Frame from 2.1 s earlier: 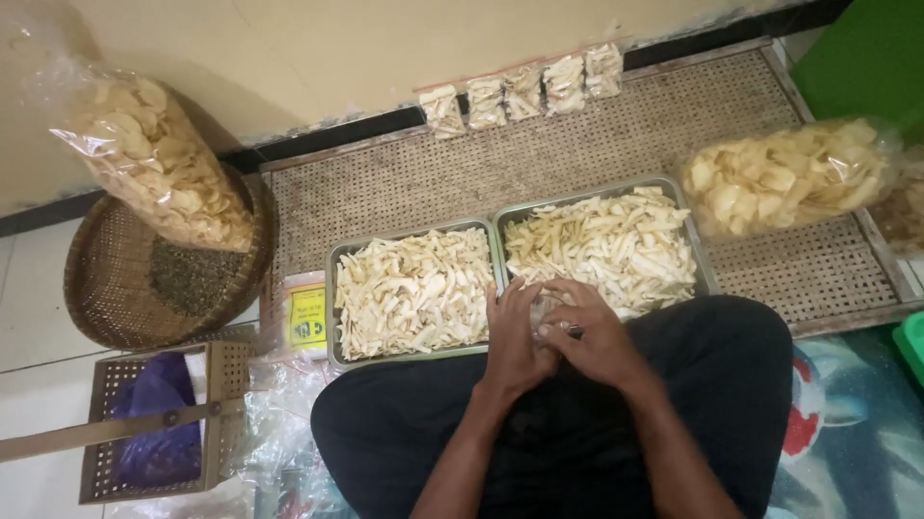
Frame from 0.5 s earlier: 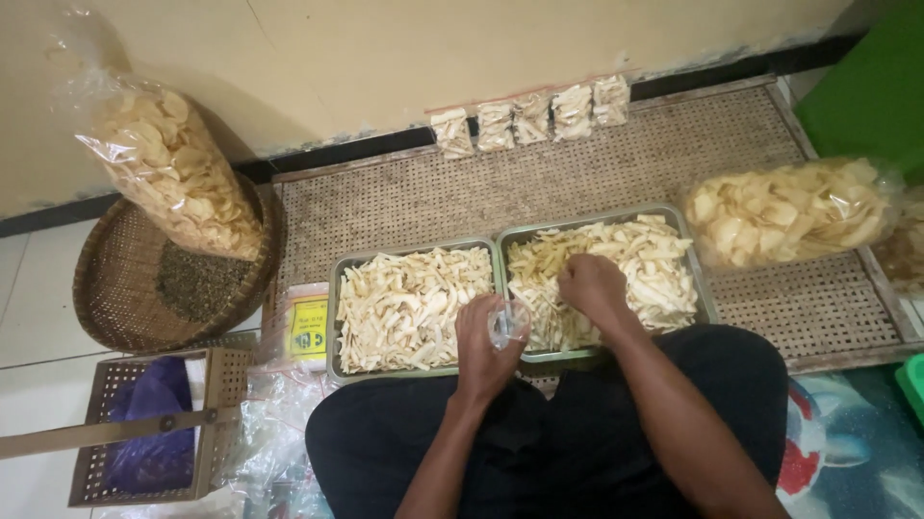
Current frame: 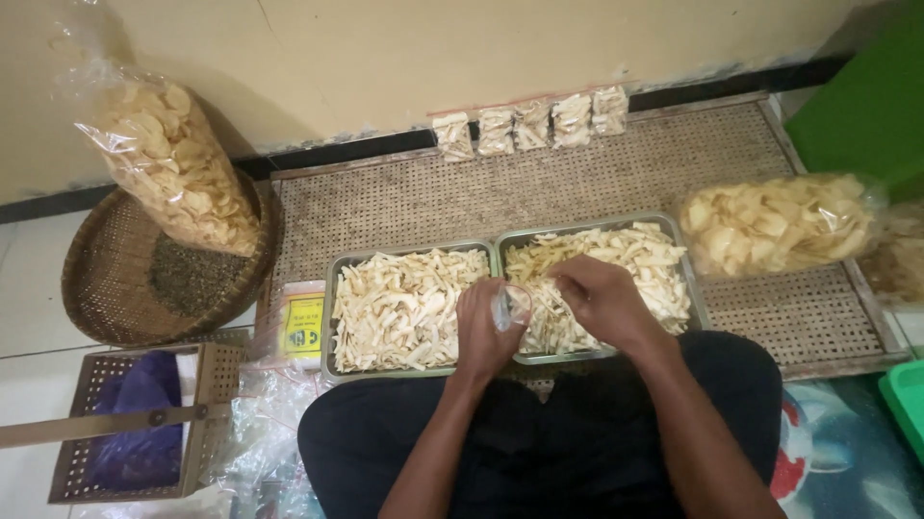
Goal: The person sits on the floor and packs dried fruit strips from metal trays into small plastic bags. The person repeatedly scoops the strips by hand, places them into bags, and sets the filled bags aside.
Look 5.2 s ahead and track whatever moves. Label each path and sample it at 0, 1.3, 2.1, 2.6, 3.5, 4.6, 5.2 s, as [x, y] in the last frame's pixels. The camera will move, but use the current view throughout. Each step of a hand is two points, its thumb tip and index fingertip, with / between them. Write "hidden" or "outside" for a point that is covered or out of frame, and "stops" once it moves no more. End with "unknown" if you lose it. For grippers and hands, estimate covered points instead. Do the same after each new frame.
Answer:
small clear plastic zip bag: [510, 308] [497, 302] [525, 295] [539, 302] [529, 297] [522, 299] [529, 306]
left hand: [530, 315]/[503, 285] [526, 312]/[495, 281] [549, 311]/[521, 271] [557, 318]/[536, 277] [553, 310]/[523, 271] [545, 312]/[517, 273] [549, 321]/[522, 282]
right hand: [561, 282]/[550, 271] [570, 260]/[582, 256] [594, 271]/[595, 267] [561, 302]/[561, 301] [572, 300]/[591, 308] [554, 313]/[563, 315] [563, 270]/[567, 265]

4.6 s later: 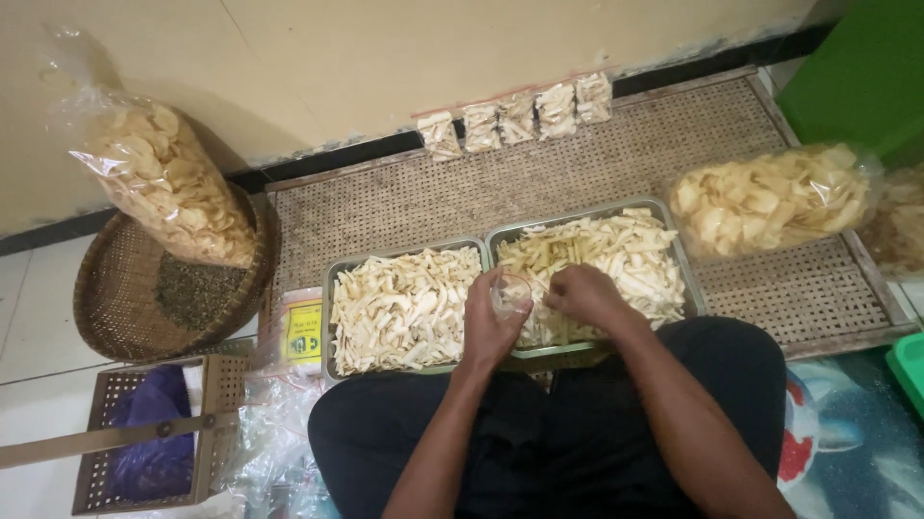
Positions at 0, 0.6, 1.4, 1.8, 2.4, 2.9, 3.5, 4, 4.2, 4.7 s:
right hand: [546, 307]/[556, 308] [549, 264]/[553, 259] [570, 281]/[569, 266] [579, 271]/[576, 254] [536, 292]/[528, 283] [553, 276]/[554, 267] [558, 281]/[557, 277] [543, 292]/[535, 284] [530, 297]/[522, 295] [578, 299]/[575, 277]

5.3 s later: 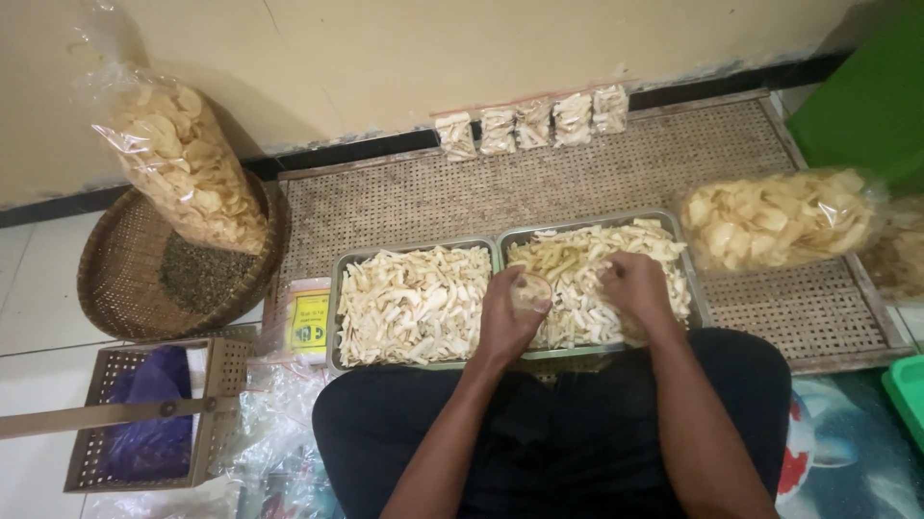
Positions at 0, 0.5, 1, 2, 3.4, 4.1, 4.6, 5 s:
left hand: [553, 308]/[523, 270] [559, 310]/[531, 268] [556, 312]/[529, 276] [561, 316]/[533, 276] [551, 309]/[524, 277] [560, 311]/[531, 279] [556, 308]/[530, 283] [562, 307]/[538, 281]
right hand: [601, 280]/[596, 271] [563, 281]/[564, 263] [606, 273]/[609, 251] [580, 271]/[575, 260] [565, 316]/[575, 294] [570, 302]/[581, 295] [578, 284]/[576, 282] [540, 292]/[543, 289]

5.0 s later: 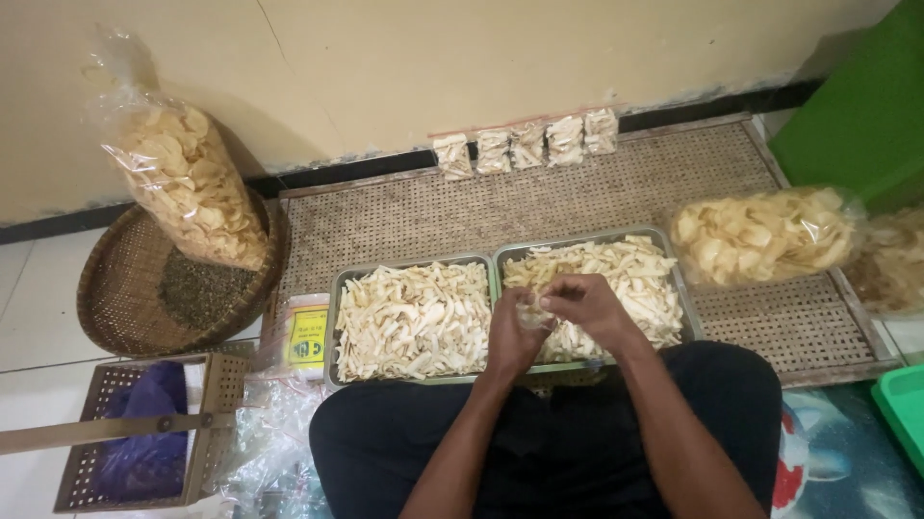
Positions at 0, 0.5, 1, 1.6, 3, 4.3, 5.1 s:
right hand: [534, 304]/[537, 301] [560, 285]/[562, 265] [569, 290]/[565, 283] [571, 297]/[570, 280] [578, 293]/[573, 288] [563, 316]/[555, 303] [579, 293]/[575, 280]

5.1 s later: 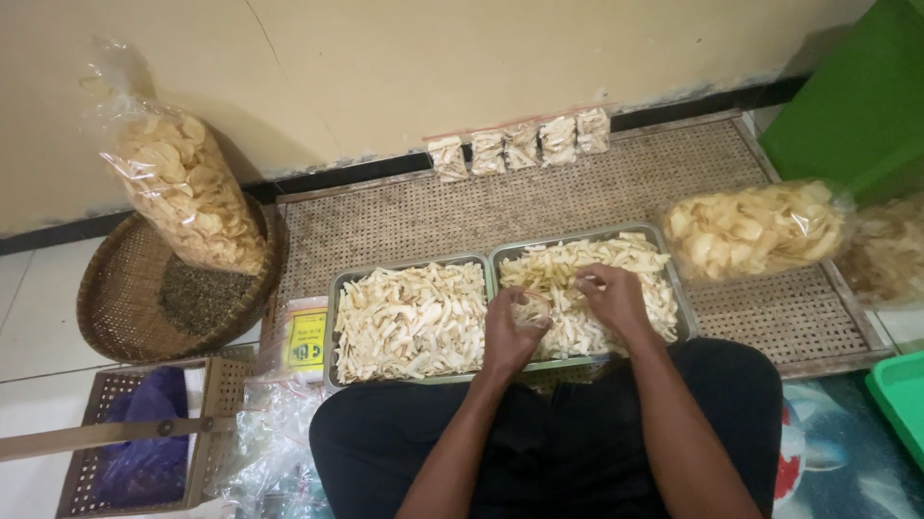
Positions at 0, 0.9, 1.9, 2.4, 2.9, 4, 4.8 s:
right hand: [575, 291]/[570, 278] [570, 282]/[571, 270] [546, 301]/[546, 296] [561, 284]/[562, 277] [555, 308]/[562, 300] [570, 280]/[572, 287] [524, 306]/[521, 300]

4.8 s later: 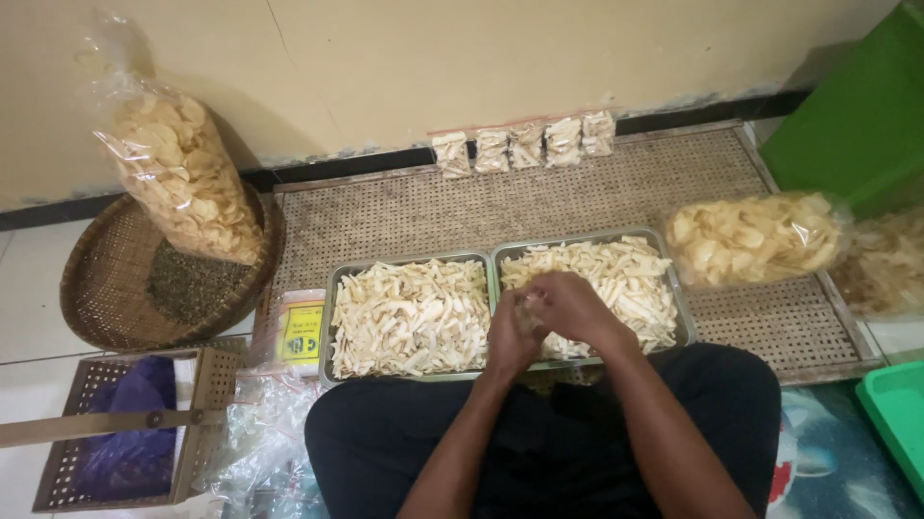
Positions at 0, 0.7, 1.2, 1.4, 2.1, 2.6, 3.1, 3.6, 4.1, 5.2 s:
small clear plastic zip bag: [530, 311] [532, 290] [515, 308] [515, 308] [504, 326] [511, 323] stops
left hand: [552, 321]/[530, 294] [510, 305]/[510, 304] [503, 300]/[508, 294] [502, 303]/[507, 288] [478, 314]/[494, 307] [494, 326]/[491, 310] [504, 324]/[500, 305] [488, 319]/[495, 308] stops
right hand: [528, 307]/[525, 301] [535, 287]/[535, 285] [522, 334]/[518, 322] [527, 337]/[524, 318] [537, 325]/[542, 288] [571, 293]/[572, 289] [552, 297]/[547, 288] [562, 340]/[561, 319] [570, 325]/[569, 316] [576, 344]/[579, 347]

